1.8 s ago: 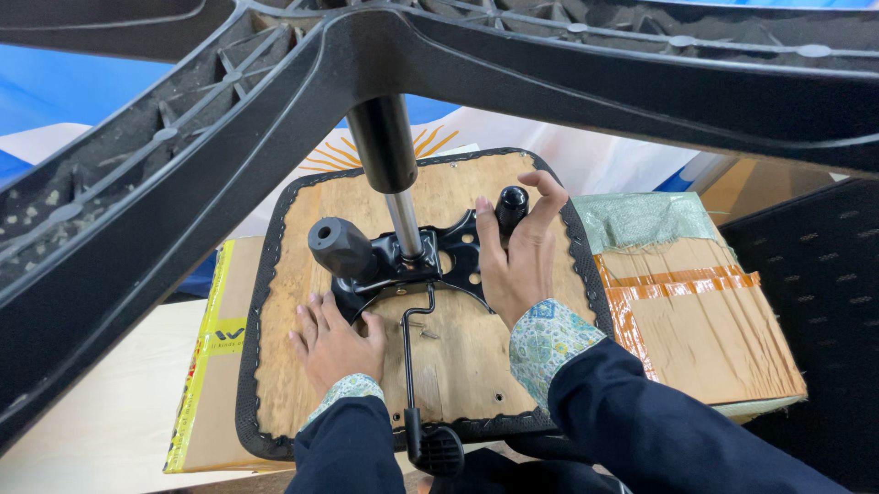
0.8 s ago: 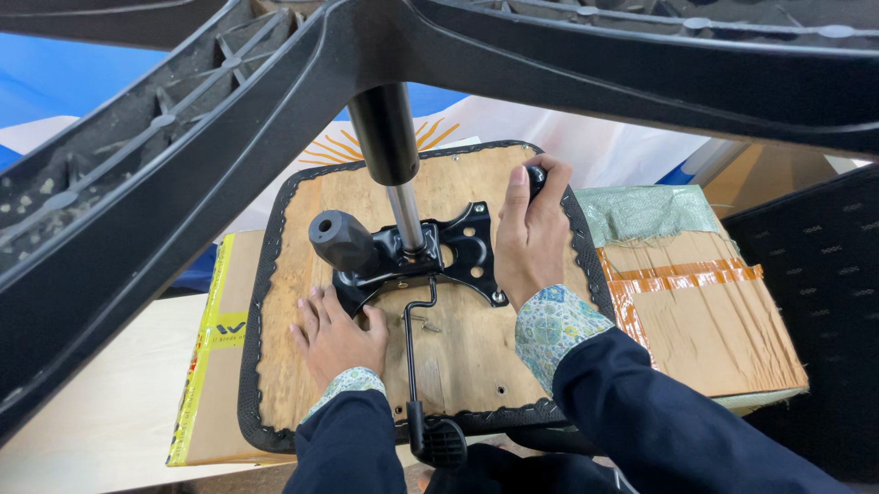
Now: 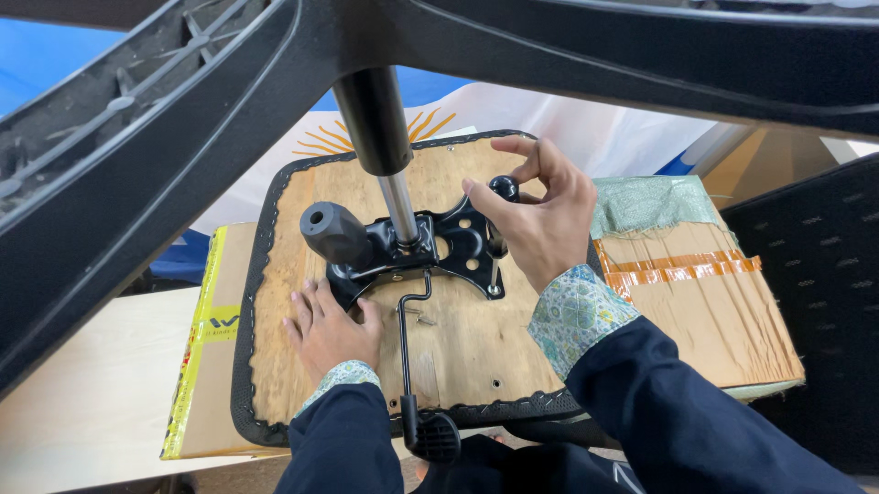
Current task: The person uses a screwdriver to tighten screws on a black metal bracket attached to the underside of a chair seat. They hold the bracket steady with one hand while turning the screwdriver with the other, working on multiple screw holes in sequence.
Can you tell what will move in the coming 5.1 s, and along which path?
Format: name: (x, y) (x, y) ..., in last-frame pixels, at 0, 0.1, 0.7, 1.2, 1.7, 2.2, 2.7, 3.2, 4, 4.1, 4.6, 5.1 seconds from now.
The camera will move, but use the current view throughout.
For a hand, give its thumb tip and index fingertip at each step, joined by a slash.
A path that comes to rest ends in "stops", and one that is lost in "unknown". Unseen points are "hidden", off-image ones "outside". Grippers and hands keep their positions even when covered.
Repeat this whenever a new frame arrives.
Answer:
black-handled screwdriver: (499, 220) (501, 223) (492, 205) (491, 239) (514, 215) (514, 215) (489, 232) (496, 232) (509, 244) (520, 242) (537, 240) (534, 243)
right hand: (478, 187)/(519, 196) (481, 186)/(522, 190) (446, 179)/(472, 200) (480, 173)/(470, 181) (481, 200)/(505, 200) (484, 159)/(508, 177) (482, 181)/(474, 199) (461, 209)/(492, 210) (475, 189)/(481, 207) (490, 175)/(500, 225) (532, 166)/(543, 216) (523, 168)/(541, 218)

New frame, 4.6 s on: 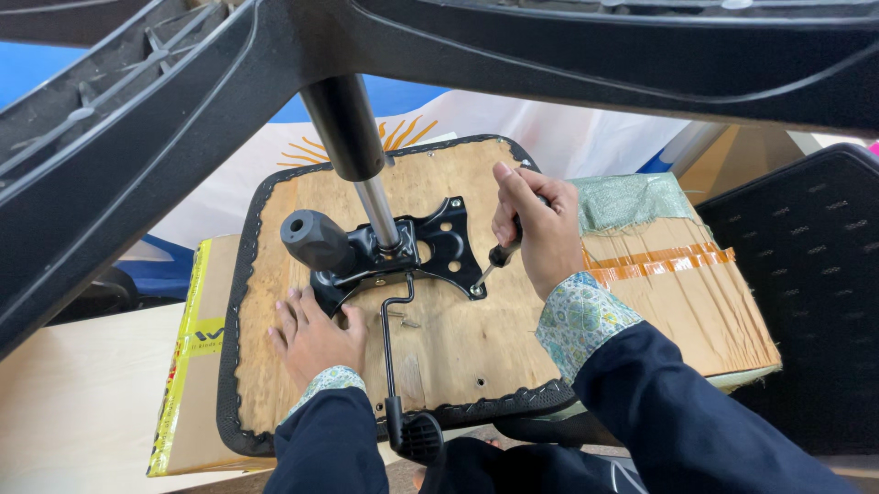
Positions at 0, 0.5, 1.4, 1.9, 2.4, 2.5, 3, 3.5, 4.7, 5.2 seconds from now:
black-handled screwdriver: (510, 237) (508, 240) (483, 233) (471, 234) (471, 211) (470, 211) (478, 236) (485, 240) (485, 225) (461, 232)
right hand: (502, 166)/(515, 215) (493, 168)/(513, 216) (465, 176)/(470, 199) (461, 198)/(449, 192) (449, 201)/(449, 205) (445, 200)/(449, 201) (437, 232)/(480, 227) (428, 230)/(452, 243) (428, 225)/(465, 217) (432, 252)/(446, 221)

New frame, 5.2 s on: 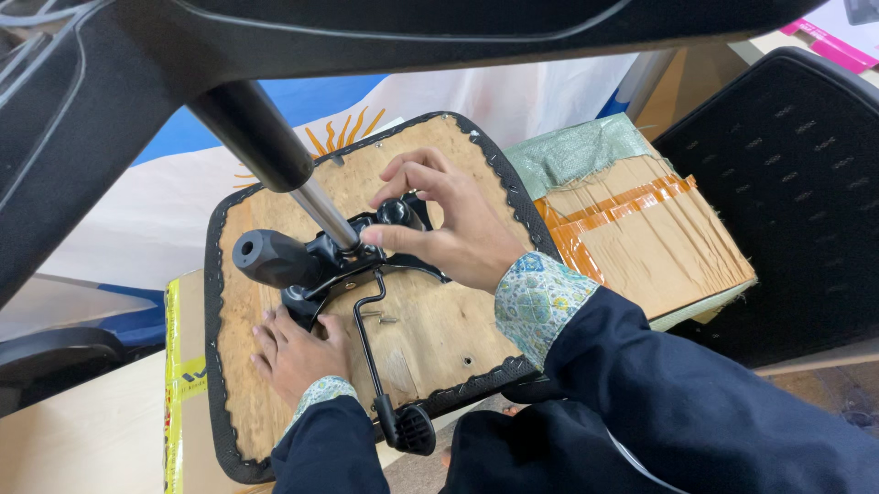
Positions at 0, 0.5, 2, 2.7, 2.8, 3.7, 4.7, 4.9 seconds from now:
black-handled screwdriver: (400, 217) (444, 207) (430, 236) (422, 241) (418, 245) (409, 287) (424, 244) (438, 229)
right hand: (374, 244)/(383, 210) (386, 212)/(425, 209) (372, 242)/(415, 248) (395, 255)/(407, 218) (389, 257)/(400, 228) (366, 306)/(393, 291) (373, 254)/(419, 271) (385, 237)/(425, 259)

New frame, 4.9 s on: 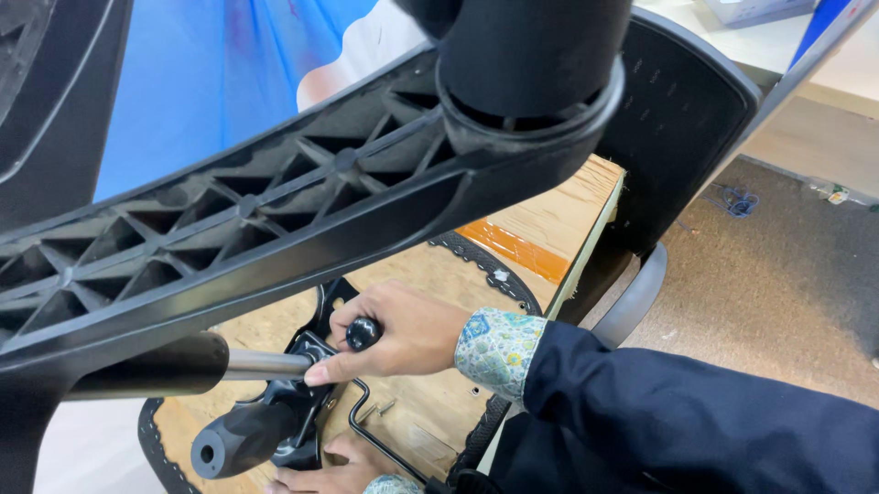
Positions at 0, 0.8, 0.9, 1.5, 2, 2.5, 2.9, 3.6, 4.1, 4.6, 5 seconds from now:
black-handled screwdriver: (363, 333) (325, 368) (319, 377) (324, 390) (333, 396) (348, 355) (351, 357) (343, 325) (351, 339) (364, 319) (362, 316)
right hand: (318, 384)/(370, 367) (285, 427)/(344, 393) (284, 442)/(341, 403) (294, 460)/(349, 410) (298, 458)/(350, 415) (299, 396)/(346, 390) (297, 393)/(344, 386) (320, 295)/(325, 313) (319, 350)/(356, 312) (297, 311)/(324, 312) (309, 289)/(339, 301)

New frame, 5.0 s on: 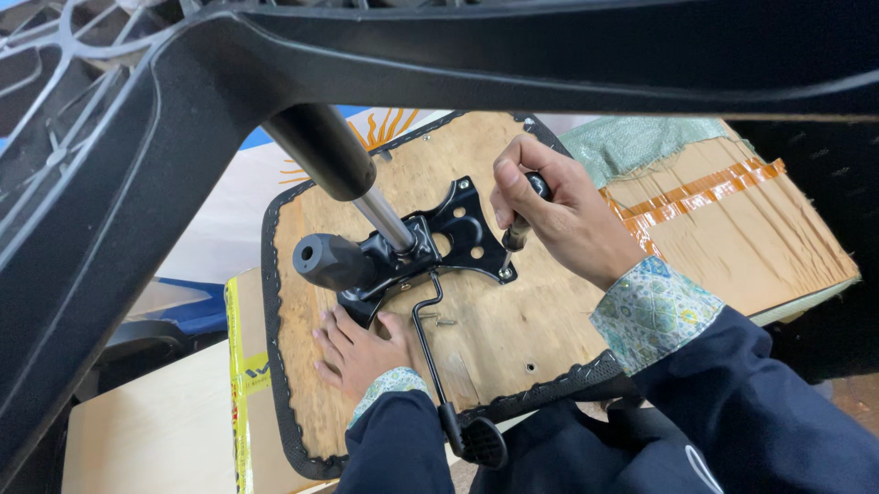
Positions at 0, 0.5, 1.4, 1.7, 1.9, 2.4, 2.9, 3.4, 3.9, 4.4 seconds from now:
black-handled screwdriver: (523, 217) (507, 209) (514, 217) (535, 223) (538, 222) (528, 217) (473, 236) (437, 275) (455, 259) (474, 237)
right hand: (502, 163)/(509, 193) (510, 164)/(489, 174) (480, 205)/(522, 193) (503, 190)/(532, 188) (506, 162)/(523, 175) (525, 158)/(525, 167) (443, 260)/(447, 232) (405, 300)/(429, 269) (419, 275)/(449, 251) (422, 240)/(463, 230)

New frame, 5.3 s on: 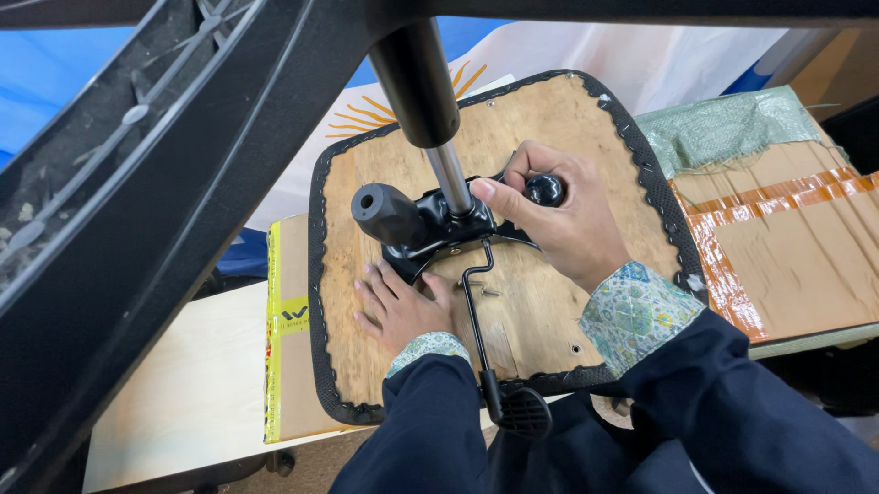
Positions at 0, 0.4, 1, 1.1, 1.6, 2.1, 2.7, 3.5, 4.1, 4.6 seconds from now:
black-handled screwdriver: (543, 191) (528, 203) (517, 234) (525, 228) (612, 187) (627, 192) (627, 190) (628, 192) (624, 191) (609, 192)
right hand: (479, 189)/(520, 207) (464, 208)/(510, 217) (457, 245)/(505, 245) (463, 239)/(510, 240) (556, 164)/(584, 194) (603, 148)/(621, 178) (601, 151)/(621, 177) (599, 154)/(620, 179) (597, 154)/(618, 176) (574, 146)/(594, 176)

